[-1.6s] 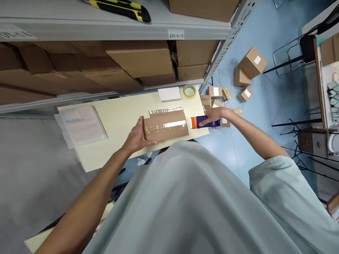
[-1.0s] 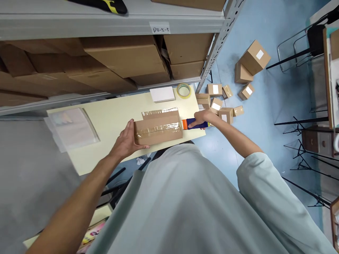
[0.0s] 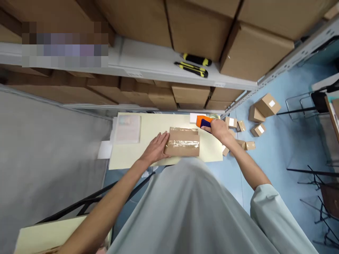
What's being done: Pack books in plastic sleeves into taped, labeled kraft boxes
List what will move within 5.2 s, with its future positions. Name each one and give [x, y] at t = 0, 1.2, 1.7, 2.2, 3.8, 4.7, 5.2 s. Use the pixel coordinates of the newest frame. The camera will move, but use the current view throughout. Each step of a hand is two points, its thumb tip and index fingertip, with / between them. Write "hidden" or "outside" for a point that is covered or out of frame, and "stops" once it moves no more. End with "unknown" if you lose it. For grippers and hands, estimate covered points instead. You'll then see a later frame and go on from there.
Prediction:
kraft cardboard box: [183, 143] [171, 143] [180, 143] stops
orange and blue tape dispenser: [207, 123] [153, 64] stops
left hand: [170, 155]/[170, 134] [150, 149]/[155, 148] [179, 157]/[182, 145] [178, 156]/[176, 142] [181, 144]/[163, 133] unknown
right hand: [201, 127]/[211, 127] [143, 84]/[153, 70] [185, 156]/[184, 145] [192, 155]/[192, 143] [184, 145]/[201, 134] [197, 142]/[203, 135] [189, 139]/[204, 134]

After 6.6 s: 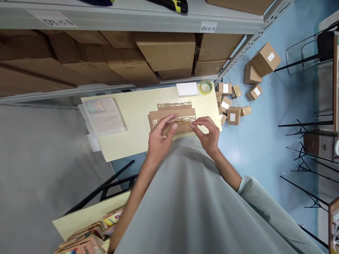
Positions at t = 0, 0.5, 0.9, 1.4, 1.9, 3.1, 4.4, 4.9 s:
left hand: [177, 125]/[176, 115] [189, 137]/[190, 132] [186, 141]/[187, 133] [183, 145]/[183, 136] [179, 143]/[181, 135] [174, 141]/[176, 136] [84, 159]/[87, 164] unknown
right hand: [191, 125]/[190, 125] [188, 134]/[187, 134] [185, 138]/[182, 137] [180, 141]/[178, 141] [181, 141]/[175, 140] [178, 141]/[172, 139] [166, 145]/[157, 139] [163, 141]/[159, 134]

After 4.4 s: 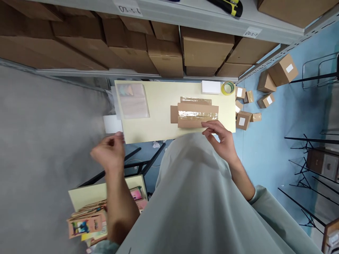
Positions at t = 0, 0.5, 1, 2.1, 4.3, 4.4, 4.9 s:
kraft cardboard box: [197, 114] [197, 114] [197, 114] [202, 114] [197, 115] [196, 112] [190, 103]
right hand: [206, 132]/[200, 125] [200, 129]/[196, 123] [196, 127]/[192, 117] [214, 125]/[216, 111] [215, 108]/[215, 107] [219, 109]/[217, 107] [213, 120]/[215, 110]

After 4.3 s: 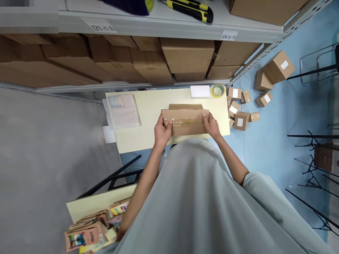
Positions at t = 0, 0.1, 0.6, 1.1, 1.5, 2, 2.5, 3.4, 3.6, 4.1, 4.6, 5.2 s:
kraft cardboard box: [185, 121] [183, 118] [177, 110] [175, 108] [170, 115] [163, 128] [172, 129] [156, 123] [157, 125] stops
left hand: [173, 120]/[165, 110] [169, 122]/[154, 110] [164, 132]/[157, 121] [165, 133]/[159, 120] [155, 138]/[153, 130] [149, 134]/[143, 125] [167, 142]/[152, 123] [138, 129]/[133, 120] [130, 129]/[127, 123] stops
right hand: [203, 113]/[205, 111] [205, 114]/[205, 112] [203, 125]/[204, 114] [198, 126]/[198, 116] [197, 126]/[196, 124] [183, 128]/[197, 116] [204, 130]/[208, 121] [180, 126]/[186, 120] [179, 126]/[185, 121] stops

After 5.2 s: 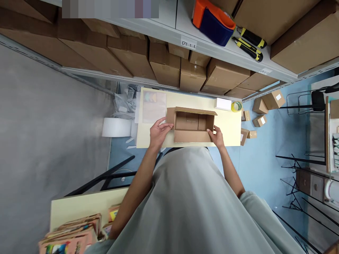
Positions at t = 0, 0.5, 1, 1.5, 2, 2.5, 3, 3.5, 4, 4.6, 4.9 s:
left hand: [173, 125]/[167, 118] [173, 126]/[167, 118] [173, 127]/[167, 119] [173, 127]/[166, 119] [173, 127]/[167, 119] [173, 126]/[167, 119] [173, 126]/[166, 119] [140, 118]/[140, 117] unknown

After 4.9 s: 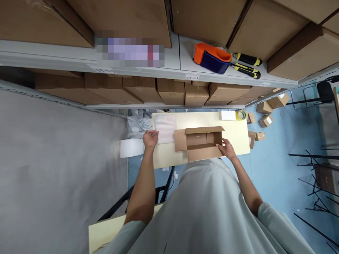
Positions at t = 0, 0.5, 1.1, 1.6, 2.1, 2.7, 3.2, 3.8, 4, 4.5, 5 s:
kraft cardboard box: [203, 142] [219, 141] [219, 141] [219, 141] [219, 141] [219, 141] [219, 141] [219, 141] [219, 141] [206, 140] [205, 140]
book in translucent plastic sleeve: [165, 128] [184, 127] [233, 142] [236, 145] [236, 139] [235, 149] [232, 145] [226, 144] [220, 143] [203, 140] hidden
left hand: [157, 131]/[155, 132] [168, 138]/[163, 139] [221, 149]/[219, 148] [229, 147]/[221, 144] [228, 150]/[222, 144] [220, 146]/[212, 138] [223, 150]/[216, 146] [214, 152]/[208, 147] [213, 152]/[205, 148] [200, 153]/[195, 147] [194, 156]/[195, 148]
right hand: [217, 144]/[219, 139] [225, 137]/[222, 130] [235, 139]/[226, 136] [237, 140]/[229, 135] [232, 151]/[228, 148] [242, 144]/[241, 146] [239, 148]/[233, 142] [237, 146]/[231, 140] [231, 145]/[227, 137] [211, 142]/[205, 139] unknown

